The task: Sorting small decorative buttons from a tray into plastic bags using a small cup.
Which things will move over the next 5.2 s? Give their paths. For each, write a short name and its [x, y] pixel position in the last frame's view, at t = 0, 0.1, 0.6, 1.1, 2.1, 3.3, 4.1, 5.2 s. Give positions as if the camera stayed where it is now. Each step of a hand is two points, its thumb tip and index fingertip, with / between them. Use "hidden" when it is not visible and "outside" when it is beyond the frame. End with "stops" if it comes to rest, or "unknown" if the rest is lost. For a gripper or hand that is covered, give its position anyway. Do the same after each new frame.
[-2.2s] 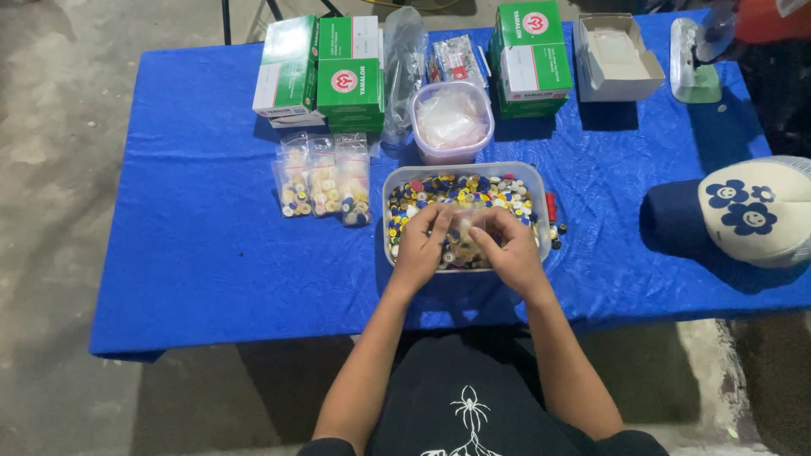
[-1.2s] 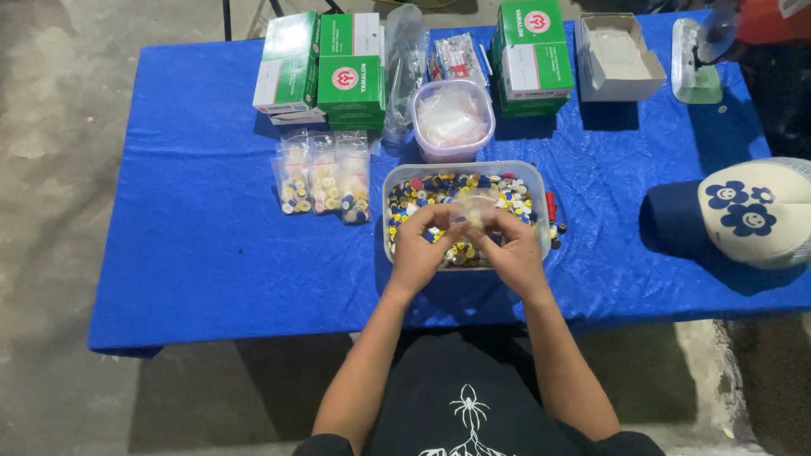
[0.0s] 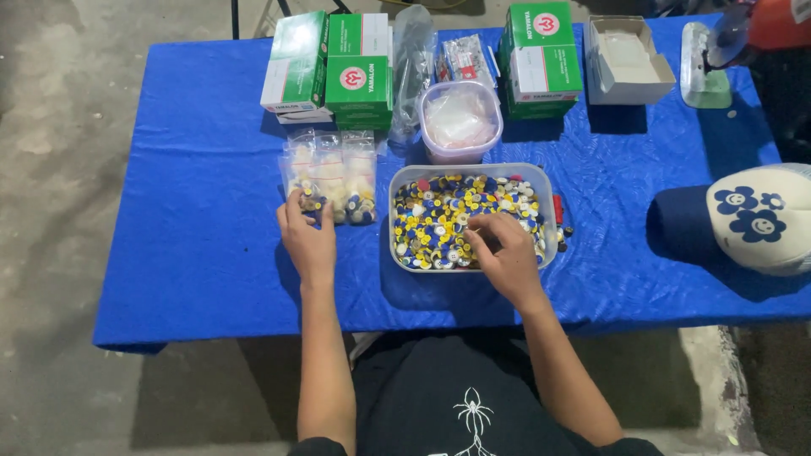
small clear zip bag filled with buttons: [312, 184] [318, 185] [324, 186] [328, 187] stops
small clear zip bag: hidden hidden hidden hidden [456, 111] [469, 209] [464, 206] [462, 212]
left hand: [328, 208]/[301, 192] [340, 214]/[308, 192] [344, 214]/[320, 193] [365, 217]/[334, 195] [488, 160]/[484, 121] [477, 234]/[470, 228] [461, 222]/[457, 223] [483, 243]/[478, 229]
right hand: [463, 230]/[465, 223] [462, 230]/[465, 223] [463, 231]/[464, 222] [463, 231]/[464, 224] [460, 233]/[463, 225] [485, 219]/[483, 220] [474, 225]/[477, 228] [488, 222]/[483, 223]

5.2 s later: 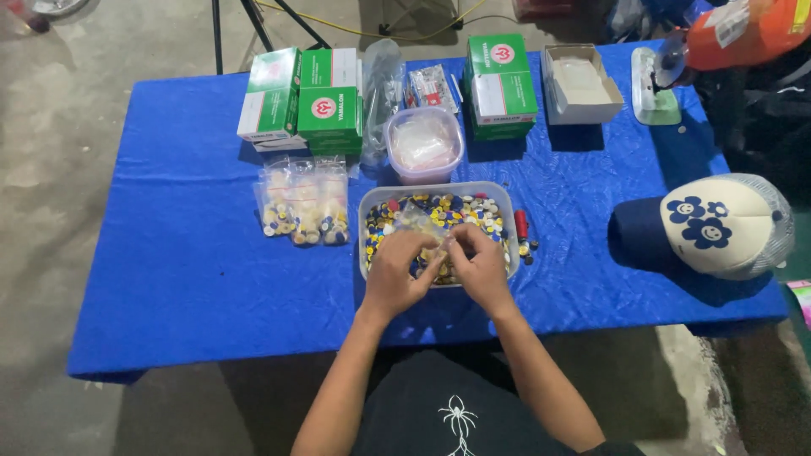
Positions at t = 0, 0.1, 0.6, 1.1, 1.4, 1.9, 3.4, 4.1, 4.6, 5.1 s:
small clear zip bag: [426, 231] [432, 243] [431, 252] [427, 243] [438, 251] [439, 249] [436, 239] [432, 244] stops
left hand: [445, 259]/[440, 246] [441, 249]/[428, 230] [404, 227]/[399, 215] [395, 222]/[393, 211] [459, 277]/[441, 215] [457, 271]/[445, 225] [456, 249]/[430, 215] [443, 262]/[435, 222] [439, 264]/[436, 221] [435, 265]/[440, 218]
right hand: [451, 240]/[447, 240] [457, 239]/[452, 235] [457, 234]/[448, 228] [445, 235]/[456, 221] [447, 237]/[458, 225] [449, 236]/[451, 220] [462, 223]/[457, 216] [440, 239]/[446, 237] [437, 243]/[442, 245] [436, 241]/[443, 244]

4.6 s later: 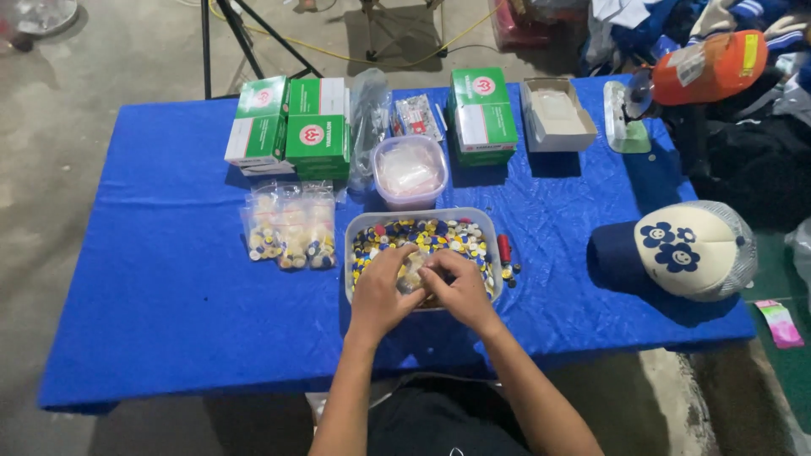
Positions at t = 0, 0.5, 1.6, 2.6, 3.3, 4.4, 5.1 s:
small clear zip bag: [413, 270] [413, 273] [411, 275] [358, 269] [380, 277] [388, 258] [392, 260]
left hand: [421, 289]/[418, 248] [418, 290]/[422, 244] [427, 283]/[417, 248] [384, 274]/[359, 245] [405, 281]/[385, 254] [411, 260]/[395, 231] [414, 267]/[396, 237]
right hand: [419, 269]/[424, 270] [418, 267]/[425, 269] [413, 275]/[414, 257] [471, 247]/[475, 229] [495, 261]/[500, 236] [438, 233]/[432, 220] [454, 256]/[449, 236]

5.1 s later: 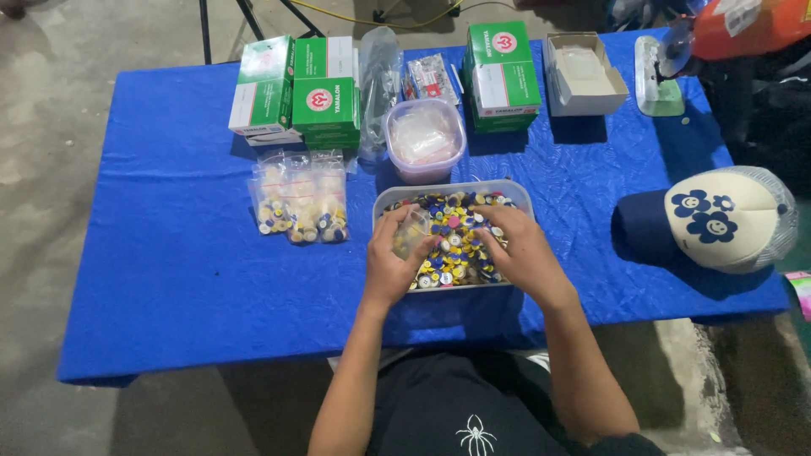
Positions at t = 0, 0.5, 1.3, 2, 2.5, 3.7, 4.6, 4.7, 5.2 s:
small clear zip bag: [412, 234] [415, 235] [418, 235] [419, 235] [420, 236] [433, 239] [437, 242] [437, 242] [425, 236]
left hand: [436, 241]/[415, 210] [441, 241]/[420, 212] [441, 242]/[423, 214] [443, 240]/[422, 214] [445, 241]/[424, 218] [458, 255]/[438, 221] [459, 261]/[443, 222] [459, 262]/[443, 222] [446, 246]/[428, 209]
right hand: [477, 229]/[472, 208] [490, 276]/[479, 209] [496, 255]/[495, 230] [483, 224]/[466, 203] [482, 274]/[471, 219] [480, 227]/[473, 220] [459, 225]/[446, 217] [455, 223]/[442, 215] [483, 214]/[477, 203]

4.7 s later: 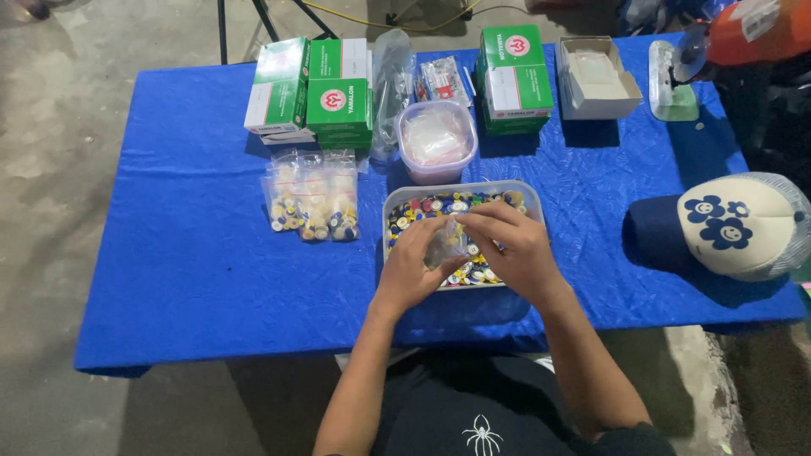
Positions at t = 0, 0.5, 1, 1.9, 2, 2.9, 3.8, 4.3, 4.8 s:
small clear zip bag: [446, 242] [435, 236] [425, 234] [438, 241] [440, 240] [469, 222] [463, 221] [461, 229] [458, 229]
left hand: [468, 262]/[453, 223] [455, 246]/[438, 209] [448, 242]/[430, 204] [465, 257]/[445, 220] [465, 257]/[442, 224] [465, 252]/[452, 233] [455, 246]/[443, 249] [461, 246]/[446, 248] [453, 243]/[443, 245]
right hand: [465, 223]/[452, 215] [493, 215]/[487, 204] [476, 226]/[468, 206] [447, 234]/[441, 214] [454, 229]/[448, 207] [472, 240]/[483, 210] [457, 255]/[462, 244] [456, 255]/[464, 247] [470, 232]/[476, 217]

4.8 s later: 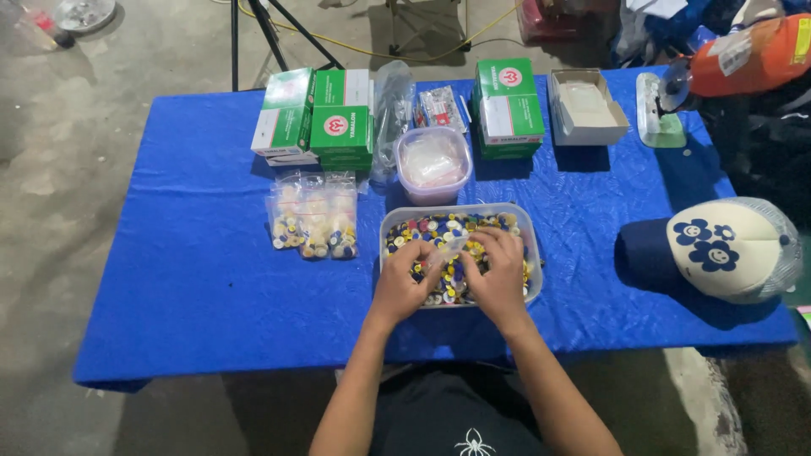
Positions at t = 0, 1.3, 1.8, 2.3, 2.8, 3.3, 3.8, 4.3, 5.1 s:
small clear zip bag: [450, 248] [435, 257] [426, 257] [420, 252] [405, 250] [397, 246] [414, 246] [430, 258] [427, 252]
left hand: [445, 261]/[435, 263] [446, 272]/[444, 232] [447, 277]/[432, 233] [441, 252]/[422, 244] [414, 257]/[408, 222] [414, 256]/[394, 226] [439, 258]/[410, 228] [456, 271]/[429, 239] [451, 266]/[424, 233]
right hand: [462, 251]/[467, 237] [459, 256]/[462, 235] [456, 265]/[450, 250] [487, 247]/[467, 242] [450, 264]/[449, 245] [438, 278]/[429, 267] [439, 257]/[428, 239] [479, 235]/[459, 221] [457, 256]/[454, 242]

